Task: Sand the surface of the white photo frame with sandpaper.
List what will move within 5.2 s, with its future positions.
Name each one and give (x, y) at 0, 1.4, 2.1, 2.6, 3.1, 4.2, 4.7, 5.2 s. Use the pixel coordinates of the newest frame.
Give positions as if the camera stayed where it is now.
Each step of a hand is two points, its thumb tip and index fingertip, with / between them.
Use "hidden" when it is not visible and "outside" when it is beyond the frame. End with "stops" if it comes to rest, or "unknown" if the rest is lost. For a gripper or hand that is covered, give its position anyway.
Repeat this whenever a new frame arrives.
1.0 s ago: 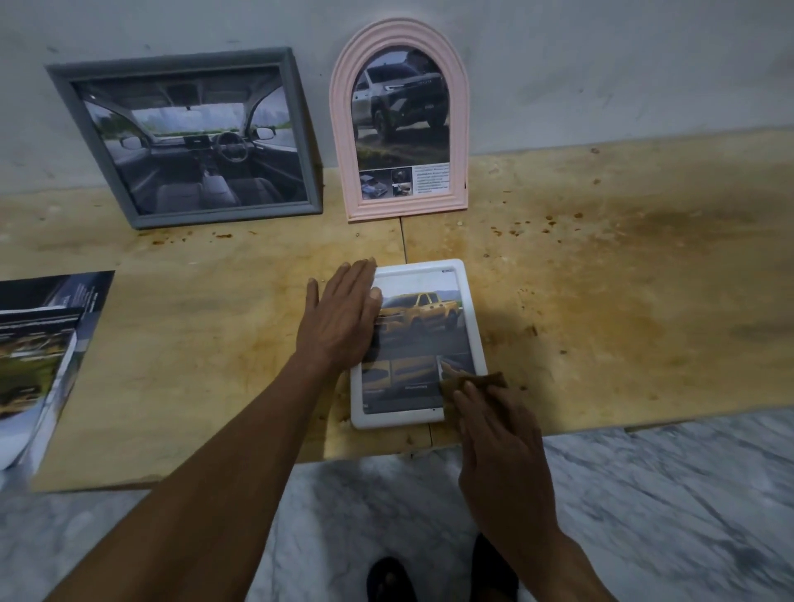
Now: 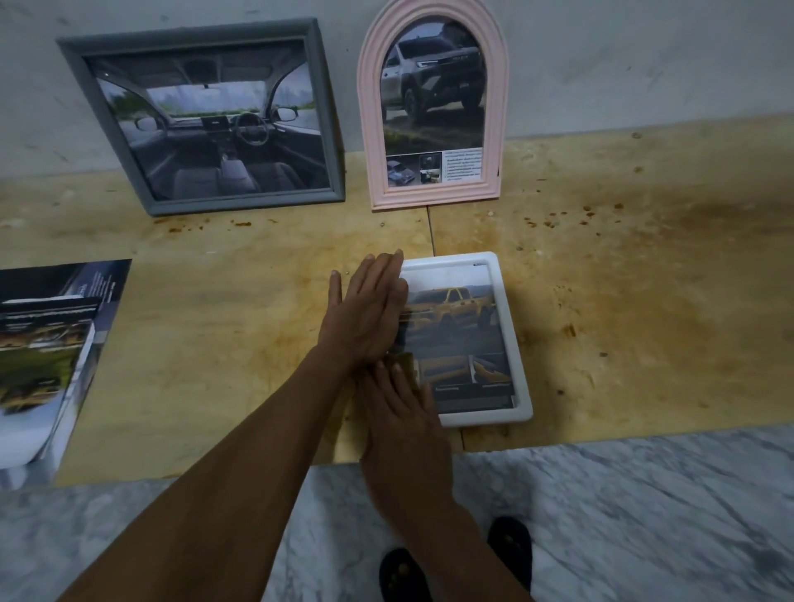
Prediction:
brown sandpaper piece: (390, 380) (480, 288) (407, 303) (460, 305) (458, 332) (478, 365) (461, 400) (574, 299)
left hand: (398, 281)/(396, 252) (380, 334)/(367, 300) stops
right hand: (379, 421)/(364, 372) (473, 308)/(473, 264) (405, 328)/(387, 284) (465, 326)/(444, 289) (454, 352)/(442, 303) (480, 380)/(454, 346) (457, 447)/(433, 421) (593, 320)/(561, 282)

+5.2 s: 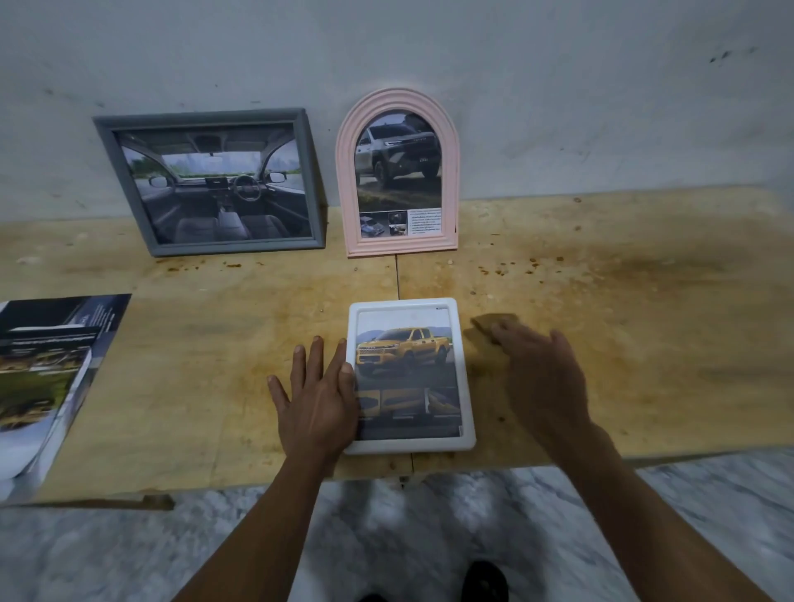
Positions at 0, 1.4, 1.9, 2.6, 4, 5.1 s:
white photo frame: (407, 375) (406, 342) (428, 241) (484, 150) (553, 173) (558, 185)
brown sandpaper piece: (501, 336) (532, 354) stops
left hand: (344, 364)/(336, 337) (341, 311)/(356, 344) (293, 177)/(340, 244) outside/(385, 134) (507, 133)/(537, 155) (502, 167)/(528, 174)
right hand: (518, 354)/(493, 322) (473, 315)/(453, 338) (556, 186)/(507, 223) (701, 79)/(608, 128) (600, 170)/(594, 161) (609, 179)/(606, 174)

